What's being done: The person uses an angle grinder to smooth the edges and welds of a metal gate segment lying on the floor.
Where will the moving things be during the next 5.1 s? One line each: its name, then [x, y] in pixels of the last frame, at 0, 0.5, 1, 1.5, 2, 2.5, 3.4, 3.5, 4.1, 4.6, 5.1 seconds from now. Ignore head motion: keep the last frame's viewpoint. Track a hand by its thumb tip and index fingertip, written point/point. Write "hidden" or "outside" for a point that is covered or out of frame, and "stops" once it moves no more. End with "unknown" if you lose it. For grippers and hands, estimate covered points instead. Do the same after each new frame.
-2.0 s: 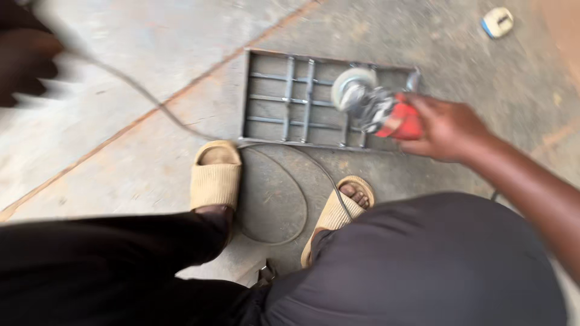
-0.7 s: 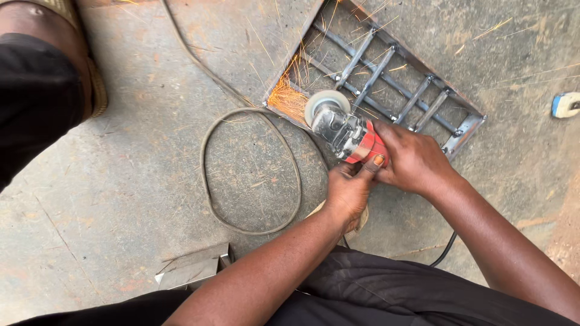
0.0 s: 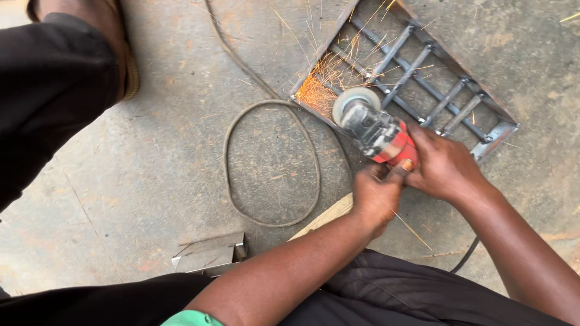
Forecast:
red angle grinder: [390, 143] [393, 144] [390, 140] [434, 182] [467, 223] [467, 224] [454, 216] [458, 215] [451, 207] [451, 210] [480, 237]
left hand: [407, 160]/[404, 160] [407, 163]/[402, 167] [408, 162]/[399, 168] [444, 206]/[429, 198] [472, 246]/[462, 231] [473, 243]/[460, 231] [465, 233]/[454, 227] [469, 236]/[457, 231] [459, 227]/[450, 227] [460, 233]/[456, 230] [490, 257]/[479, 249]
right hand: [400, 171]/[404, 119] [397, 168]/[406, 122] [398, 165]/[409, 122] [427, 204]/[457, 163] [445, 242]/[485, 214] [456, 247]/[484, 205] [451, 243]/[469, 196] [454, 241]/[472, 195] [450, 235]/[467, 189] [456, 237]/[475, 195] [471, 259]/[502, 219]

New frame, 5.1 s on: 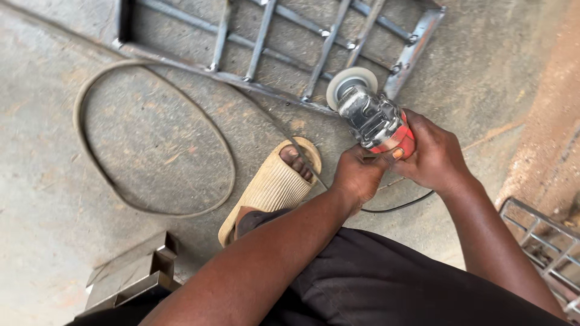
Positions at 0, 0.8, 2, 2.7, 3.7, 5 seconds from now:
red angle grinder: [387, 136] [360, 119] [396, 109] [392, 97] [389, 131] [420, 121]
left hand: [399, 152]/[390, 147] [380, 140]/[377, 136] [268, 119]/[265, 111] [275, 107]/[272, 104] [287, 102]/[281, 99] [288, 98]/[282, 95]
right hand: [384, 161]/[401, 109] [377, 151]/[381, 95] [381, 140]/[418, 99] [374, 127]/[406, 97] [367, 152]/[399, 119] [429, 114]/[398, 120]

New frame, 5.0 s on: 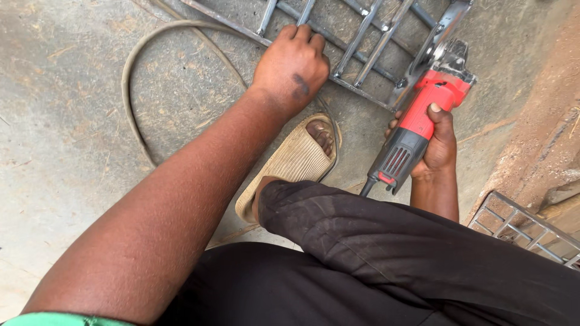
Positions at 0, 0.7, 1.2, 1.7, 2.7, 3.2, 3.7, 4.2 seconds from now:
red angle grinder: [426, 110] [414, 106] [414, 102] [408, 104] [414, 99] [410, 103] [450, 89] [440, 89]
right hand: [437, 105]/[405, 108] [427, 96]/[404, 95] [428, 93]/[401, 95] [418, 97]/[403, 89] [425, 88]/[402, 87] [425, 92]/[400, 92] [475, 82]/[444, 72] [460, 74]/[428, 74]

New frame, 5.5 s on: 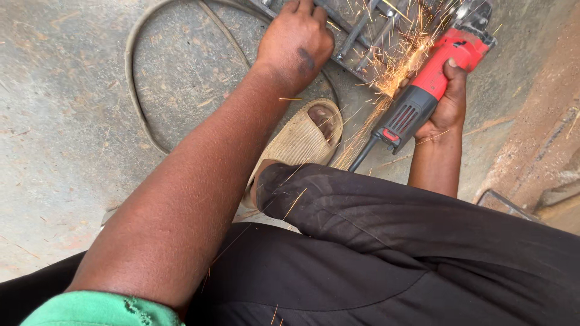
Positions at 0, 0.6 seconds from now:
left hand: [311, 47]/[308, 40] [314, 40]/[318, 33]

